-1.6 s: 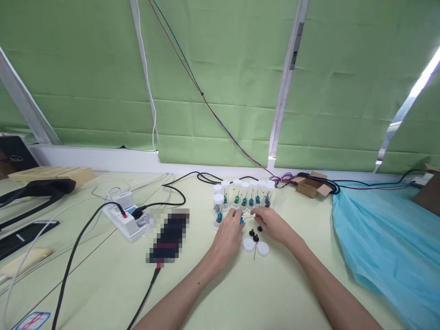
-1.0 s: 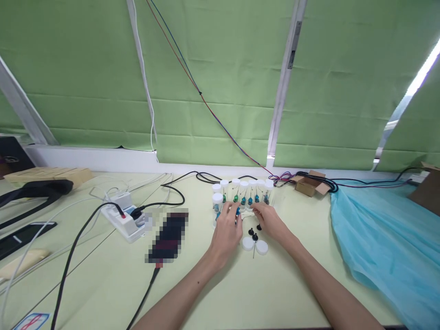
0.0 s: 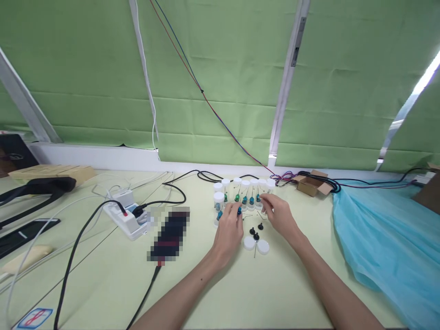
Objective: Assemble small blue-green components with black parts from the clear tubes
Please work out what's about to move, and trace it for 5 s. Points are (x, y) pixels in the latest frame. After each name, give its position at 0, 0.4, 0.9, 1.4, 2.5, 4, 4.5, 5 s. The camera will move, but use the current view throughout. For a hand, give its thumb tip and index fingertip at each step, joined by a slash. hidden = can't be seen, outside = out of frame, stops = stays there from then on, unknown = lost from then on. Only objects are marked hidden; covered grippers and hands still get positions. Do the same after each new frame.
blue-green component with metal stem: (239, 211) (261, 232) (274, 251) (271, 249) (249, 222) (252, 227) (245, 218) (241, 216)
open clear plastic tube: (269, 209) (273, 216) stops
left hand: (238, 214)/(245, 205) (262, 241)/(271, 232) (273, 260)/(282, 252) (273, 260)/(279, 249) (250, 228)/(256, 216) (255, 236)/(265, 233) (245, 221)/(249, 212) (242, 218)/(248, 211)
right hand: (264, 201)/(258, 200) (266, 200)/(261, 198) (243, 220)/(240, 222) (241, 216)/(239, 219) (256, 204)/(252, 201) (259, 203)/(264, 187) (258, 204)/(262, 194) (255, 205)/(258, 198)

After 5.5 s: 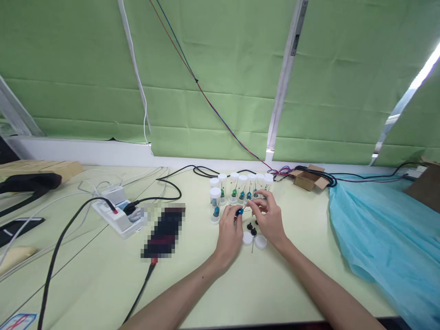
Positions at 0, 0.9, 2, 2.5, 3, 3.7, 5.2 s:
right hand: (251, 202)/(255, 195) (252, 201)/(249, 193) (245, 232)/(247, 234) (245, 237)/(238, 236) (239, 236)/(231, 231) (241, 232)/(233, 232) (249, 207)/(248, 211)

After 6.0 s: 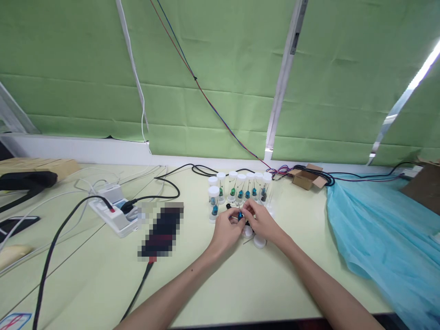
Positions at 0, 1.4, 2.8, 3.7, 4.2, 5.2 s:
left hand: (246, 217)/(248, 215) (248, 222)/(250, 219) (248, 221)/(250, 221) (249, 221)/(251, 224) (253, 218)/(252, 220) (246, 212)/(245, 218)
right hand: (243, 209)/(244, 213) (242, 212)/(243, 215) (243, 210)/(243, 214) (244, 211)/(242, 213) (246, 208)/(243, 211) (250, 222)/(262, 225)

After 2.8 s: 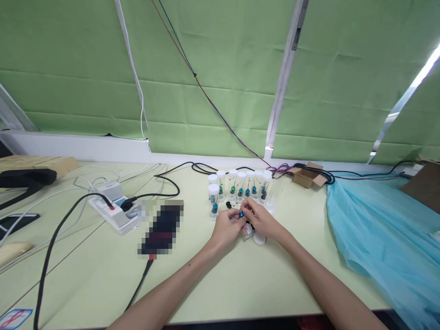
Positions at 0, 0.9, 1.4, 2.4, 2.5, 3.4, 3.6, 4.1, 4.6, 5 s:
round white tube cap: (259, 238) (259, 238) (259, 238) (259, 238) (259, 238) (259, 223) (258, 220) hidden hidden hidden
left hand: (248, 219)/(249, 219) (249, 219)/(250, 222) (253, 216)/(252, 218) (246, 209)/(244, 215) (245, 210)/(245, 214) stops
right hand: (243, 208)/(242, 212) (243, 209)/(242, 211) (246, 206)/(243, 209) (250, 220)/(261, 223) (252, 227)/(264, 226) (260, 230)/(265, 224) (259, 228)/(260, 217) (262, 236)/(262, 234) (267, 232)/(262, 234) (268, 234)/(262, 233)

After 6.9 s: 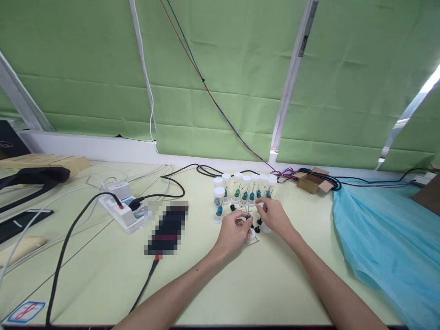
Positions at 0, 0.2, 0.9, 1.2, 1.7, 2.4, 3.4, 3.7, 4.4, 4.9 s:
right hand: (258, 205)/(255, 206) (262, 210)/(256, 204) (262, 212)/(256, 206) (261, 211)/(256, 207) (256, 213)/(253, 212) (253, 212)/(254, 215) (249, 212)/(253, 218) (249, 212)/(252, 218) (248, 214)/(252, 216) (253, 210)/(255, 214)

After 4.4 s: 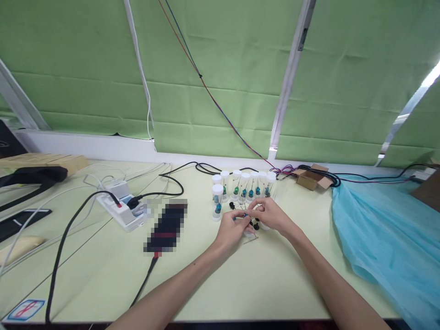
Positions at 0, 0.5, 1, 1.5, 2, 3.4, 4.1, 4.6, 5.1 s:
blue-green component with metal stem: (245, 214) (244, 212) (244, 212) (245, 213) (246, 214) (246, 214) (248, 216) (252, 217) (254, 220)
right hand: (246, 211)/(250, 214) (252, 207)/(254, 211) (260, 218)/(258, 221) (267, 225)/(260, 225) (265, 222)/(261, 228) (263, 219)/(262, 224) (251, 210)/(254, 215) stops

